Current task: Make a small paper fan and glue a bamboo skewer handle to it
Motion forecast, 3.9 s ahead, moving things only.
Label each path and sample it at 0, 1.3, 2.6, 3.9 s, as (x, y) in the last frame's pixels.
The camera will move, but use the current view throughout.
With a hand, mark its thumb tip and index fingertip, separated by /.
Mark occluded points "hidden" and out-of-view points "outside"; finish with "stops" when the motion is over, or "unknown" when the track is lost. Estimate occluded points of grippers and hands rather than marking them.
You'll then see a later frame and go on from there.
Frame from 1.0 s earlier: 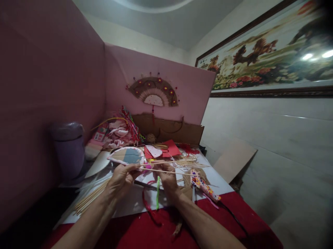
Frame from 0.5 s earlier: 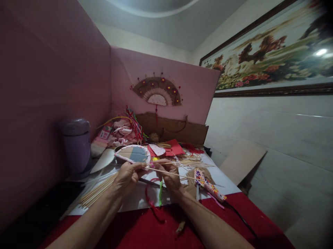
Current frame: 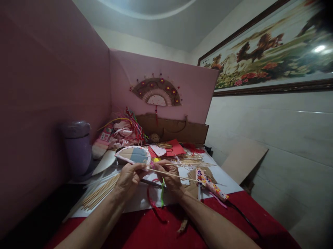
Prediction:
left hand: (145, 164)/(143, 164) (144, 165)/(143, 164) (141, 158)/(143, 159) (141, 159)/(143, 159)

